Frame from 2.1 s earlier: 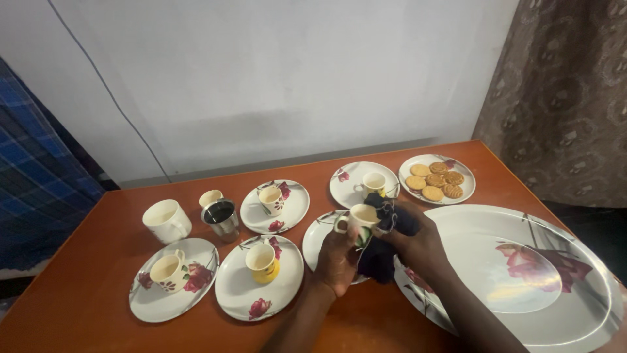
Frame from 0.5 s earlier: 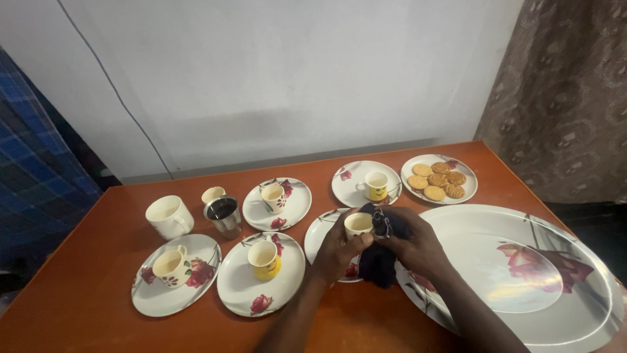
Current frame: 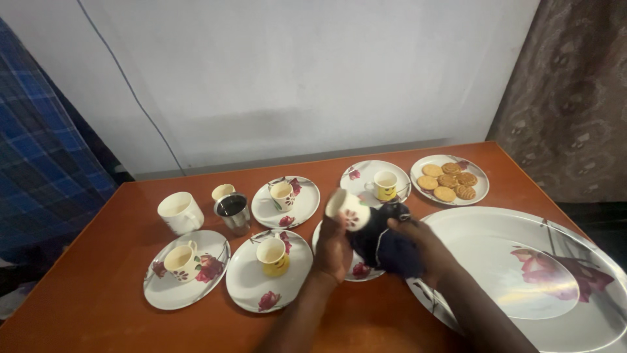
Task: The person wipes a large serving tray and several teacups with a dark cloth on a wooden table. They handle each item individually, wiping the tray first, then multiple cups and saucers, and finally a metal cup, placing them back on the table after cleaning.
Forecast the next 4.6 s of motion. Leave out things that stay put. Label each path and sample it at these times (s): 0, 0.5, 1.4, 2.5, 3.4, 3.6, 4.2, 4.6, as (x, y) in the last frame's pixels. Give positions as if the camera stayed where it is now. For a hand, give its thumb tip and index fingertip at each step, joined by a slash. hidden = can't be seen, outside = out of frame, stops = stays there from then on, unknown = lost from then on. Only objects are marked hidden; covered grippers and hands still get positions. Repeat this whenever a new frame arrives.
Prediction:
cream teacup with flower and leaf print: (349, 211) (356, 208) (358, 220) (351, 220) (372, 228) (372, 231) (367, 228) (350, 214)
dark navy cloth: (388, 241) (394, 245) (398, 237) (379, 246) (412, 275) (406, 279) (404, 267) (401, 292)
left hand: (341, 213)/(346, 193) (367, 223)/(350, 189) (370, 239)/(361, 203) (367, 235)/(362, 203) (377, 249)/(373, 210) (376, 245)/(379, 214) (365, 221)/(375, 223) (327, 202)/(352, 208)
right hand: (392, 222)/(380, 222) (394, 227)/(384, 217) (398, 237)/(395, 212) (384, 264)/(373, 213) (400, 274)/(382, 245) (396, 277)/(380, 252) (402, 270)/(385, 238) (410, 311)/(378, 279)

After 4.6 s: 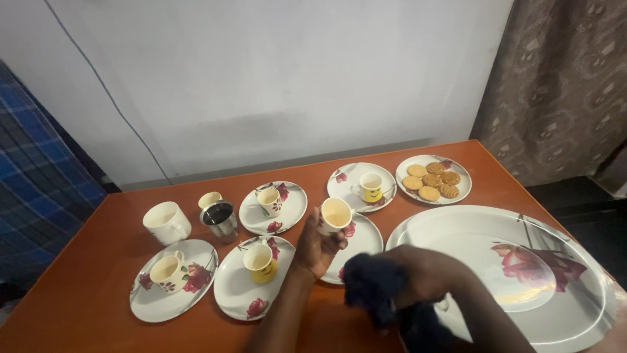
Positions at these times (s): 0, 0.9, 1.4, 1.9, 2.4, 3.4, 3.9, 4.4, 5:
cream teacup with flower and leaf print: (335, 217) (355, 229) (351, 235) (358, 257) (358, 227) (421, 237) (383, 239) (346, 235) (346, 236)
dark navy cloth: (384, 292) (359, 322) stops
left hand: (311, 206)/(337, 210) (353, 252)/(347, 211) (345, 259)/(347, 219) (354, 278)/(365, 244) (353, 240)/(353, 214) (418, 256)/(408, 225) (382, 254)/(372, 220) (346, 246)/(339, 223) (349, 255)/(329, 220)
right hand: (396, 310)/(365, 280) (376, 287)/(368, 276) (380, 293)/(373, 288) (364, 252)/(372, 232) (352, 248)/(363, 208) (420, 258)/(423, 221) (378, 258)/(382, 224) (344, 247)/(343, 217) (344, 249)/(352, 213)

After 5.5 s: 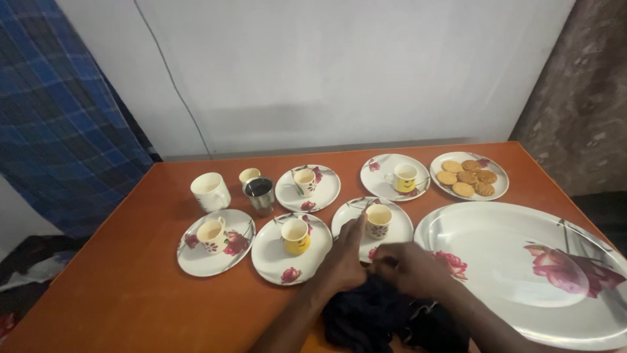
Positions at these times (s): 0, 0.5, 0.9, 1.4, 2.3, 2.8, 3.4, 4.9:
dark navy cloth: (382, 316) (382, 316) (382, 316) (382, 316) (382, 316) (382, 316) (382, 316) (357, 316)
left hand: (375, 268)/(362, 213) (339, 264)/(340, 235) (287, 263)/(284, 258) (275, 272)/(271, 263) (282, 250)/(275, 234) (384, 230)/(371, 201) (387, 232)/(375, 203) (302, 256)/(288, 221)
right hand: (377, 270)/(377, 267) (366, 288)/(351, 281) (326, 272)/(321, 252) (316, 284)/(311, 262) (316, 280)/(313, 256) (389, 235)/(392, 218) (396, 235)/(394, 204) (342, 298)/(341, 287)

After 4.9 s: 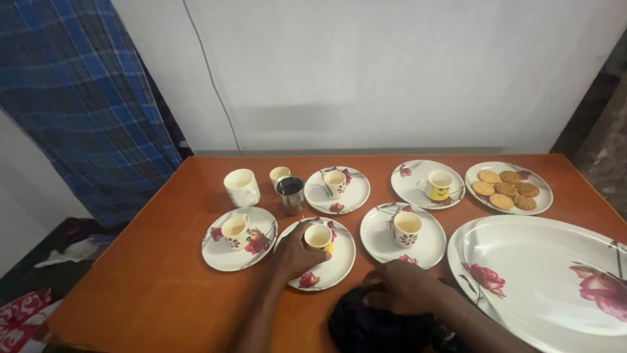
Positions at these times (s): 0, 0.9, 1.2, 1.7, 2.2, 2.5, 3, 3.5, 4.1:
dark navy cloth: (382, 324) (404, 347) (403, 348) (430, 319) (430, 330) (421, 339) (405, 321) (405, 332) (407, 314)
yellow smiley teacup: (318, 242) (385, 278) (384, 278) (391, 261) (387, 258) (386, 258) (377, 264) (395, 270) (393, 259)
left hand: (329, 256)/(317, 220) (390, 300)/(383, 262) (387, 298)/(380, 258) (402, 275)/(392, 238) (394, 278)/(389, 236) (393, 273)/(387, 235) (392, 277)/(393, 243) (394, 285)/(410, 252) (396, 268)/(402, 241)
right hand: (369, 303)/(367, 293) (425, 348)/(403, 321) (423, 344)/(404, 320) (459, 298)/(464, 287) (436, 287)/(445, 289) (426, 310)/(417, 294) (400, 271)/(394, 256) (411, 308)/(402, 271) (407, 302)/(396, 289)

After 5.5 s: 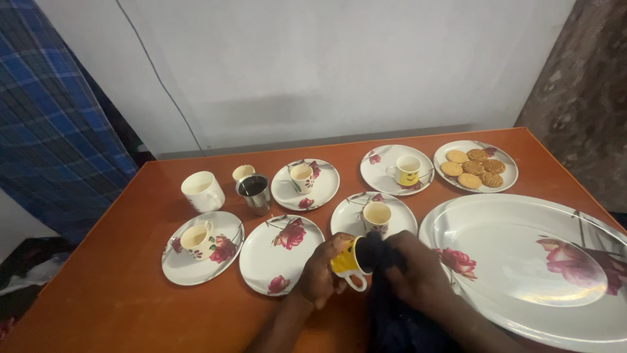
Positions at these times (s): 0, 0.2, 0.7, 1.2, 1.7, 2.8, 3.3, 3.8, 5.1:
dark navy cloth: (394, 297) (390, 302) (394, 324) (394, 326) (397, 308) (389, 325) (405, 303) (392, 311) (390, 329)
yellow smiley teacup: (351, 259) (344, 257) (363, 267) (363, 274) (367, 247) (359, 259) (336, 249) (349, 258) (346, 281)
left hand: (335, 239)/(359, 246) (332, 236)/(352, 245) (363, 253)/(367, 250) (357, 243)/(367, 255) (358, 266)/(358, 219) (347, 239)/(369, 253) (310, 226)/(340, 239) (336, 238)/(357, 245) (347, 302)/(348, 254)
right hand: (387, 268)/(386, 242) (383, 294)/(368, 255) (376, 306)/(363, 287) (379, 314)/(375, 299) (379, 274)/(367, 266) (376, 297)/(366, 268) (400, 287)/(380, 265) (377, 287)/(361, 262) (371, 301)/(360, 277)

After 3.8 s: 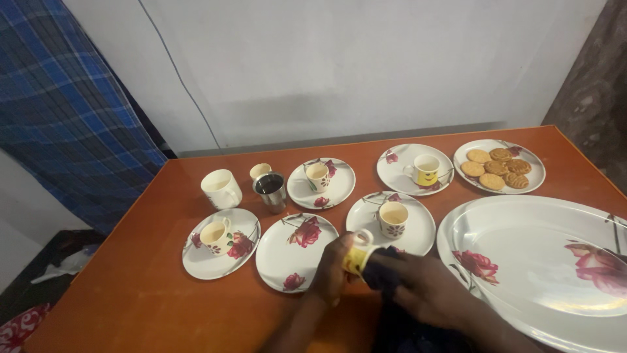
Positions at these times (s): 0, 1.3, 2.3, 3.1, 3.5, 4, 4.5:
dark navy cloth: (404, 312) (402, 331) (412, 308) (412, 305) (417, 297) (437, 275) (424, 297)
yellow smiley teacup: (360, 258) (356, 280) stops
small white plate with rose print: (298, 252) (298, 252) (300, 253) (286, 241) (308, 191) (400, 196) (446, 216)
left hand: (346, 237)/(368, 244) (358, 301)/(359, 253) (280, 269)/(257, 256) (249, 251)/(244, 250) (270, 216)/(266, 200) (349, 186)/(360, 171) (387, 214)/(419, 201)
right hand: (388, 287)/(372, 261) (382, 302)/(371, 277) (391, 277)/(385, 246) (400, 264)/(388, 246) (421, 244)/(419, 216) (472, 211)/(479, 195) (422, 246)/(421, 214)

